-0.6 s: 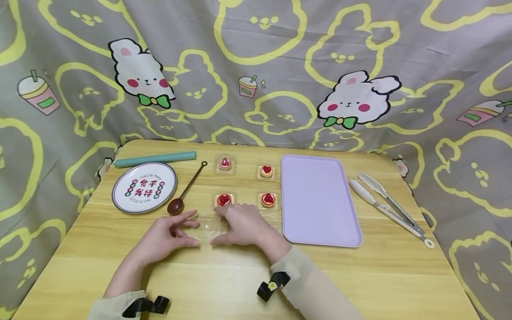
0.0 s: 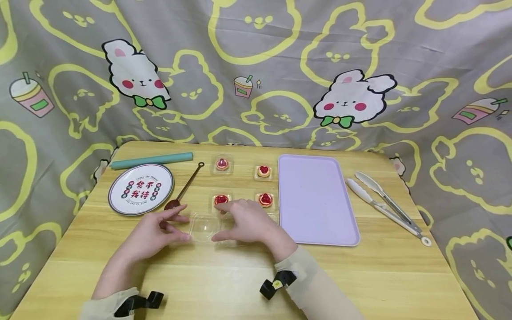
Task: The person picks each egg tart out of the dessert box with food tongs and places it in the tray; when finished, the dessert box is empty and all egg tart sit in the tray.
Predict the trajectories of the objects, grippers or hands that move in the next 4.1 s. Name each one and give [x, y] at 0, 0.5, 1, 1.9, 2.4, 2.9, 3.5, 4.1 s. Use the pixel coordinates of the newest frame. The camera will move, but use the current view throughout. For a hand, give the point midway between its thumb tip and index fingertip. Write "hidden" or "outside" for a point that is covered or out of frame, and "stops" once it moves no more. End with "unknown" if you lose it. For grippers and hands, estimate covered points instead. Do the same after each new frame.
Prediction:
left hand: [187, 223] [195, 188] [210, 165] [218, 165] [219, 166] [221, 171] stops
right hand: [213, 224] [227, 190] [230, 164] [225, 164] [224, 166] stops

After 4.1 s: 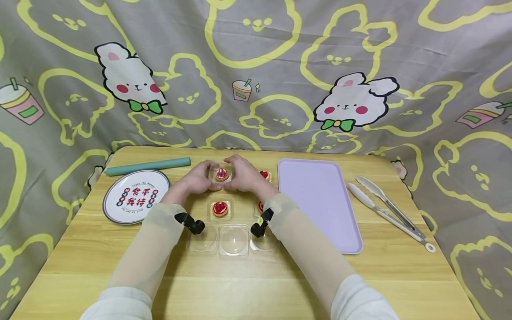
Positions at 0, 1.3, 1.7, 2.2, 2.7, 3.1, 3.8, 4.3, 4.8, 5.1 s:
clear plastic dome lid: [222, 173] [222, 176] [222, 176] [223, 175] [225, 172] [233, 172] [245, 181] [253, 189] [251, 196] [251, 202]
left hand: [219, 176] [221, 182] [221, 183] [221, 182] [215, 177] [223, 173] [242, 180] [247, 186] [247, 192] [246, 197]
right hand: [223, 173] [223, 180] [222, 178] [223, 177] [226, 173] [232, 173] [251, 181] [263, 188] stops

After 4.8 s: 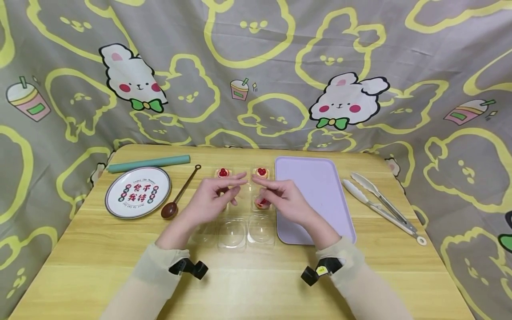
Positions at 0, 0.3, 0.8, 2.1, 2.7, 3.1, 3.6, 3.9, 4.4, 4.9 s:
clear plastic dome lid: [248, 189] [248, 195] [249, 197] [228, 200] [195, 212] [177, 223] [170, 230] stops
left hand: [244, 186] [243, 191] [246, 193] [221, 201] [186, 210] [167, 222] [157, 233] [160, 235] [161, 235] [155, 223]
right hand: [257, 186] [259, 183] [258, 192] [235, 199] [204, 207] [185, 219] [177, 231] [178, 232] [180, 233] [189, 223]

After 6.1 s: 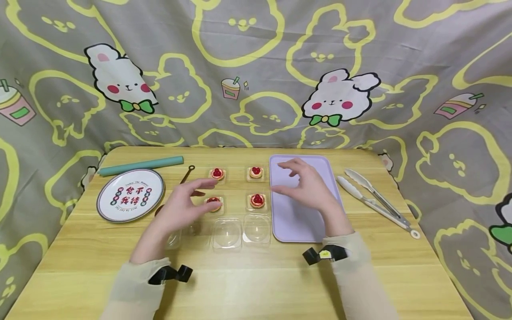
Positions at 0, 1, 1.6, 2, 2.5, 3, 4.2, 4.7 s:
white-tipped metal food tongs: [375, 200] [375, 200] [375, 198] [375, 198] [376, 199] [379, 196] [352, 182] [317, 189]
left hand: [219, 194] [253, 196] [255, 199] stops
right hand: [275, 177] [369, 191] [378, 205] [379, 203] [379, 203] [384, 201] [353, 190] [319, 195]

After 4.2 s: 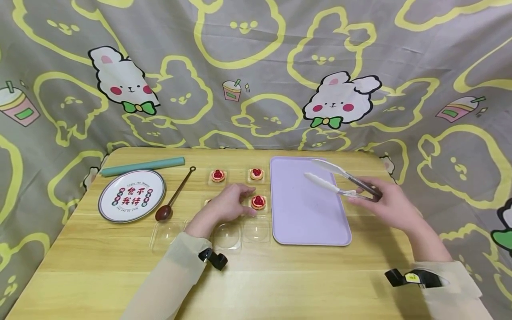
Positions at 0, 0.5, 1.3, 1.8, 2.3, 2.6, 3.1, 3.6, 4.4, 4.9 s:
white-tipped metal food tongs: [352, 185] [317, 191] [294, 193] [290, 192] [291, 192] [292, 191] [290, 192] [292, 190] [321, 174] [327, 174]
egg tart with red topping: [258, 202] [258, 202] [258, 202] [258, 202] [258, 202] [258, 202] [258, 201] [260, 197] [289, 176] [297, 175]
right hand: [354, 192] [319, 197] [296, 195] [293, 195] [293, 195] [294, 195] [291, 196] [295, 193] [324, 181] [329, 177]

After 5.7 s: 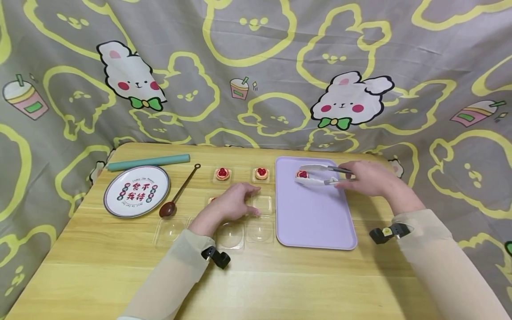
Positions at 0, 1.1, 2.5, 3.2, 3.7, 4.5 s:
white-tipped metal food tongs: [334, 176] [316, 168] [291, 165] [293, 164] [307, 163] [352, 168]
egg tart with red topping: [262, 172] [262, 172] [262, 172] [262, 170] [273, 166] [317, 167]
left hand: [261, 201] [257, 169] stops
right hand: [339, 177] [315, 168] [294, 171] [295, 170] [307, 164] [354, 170]

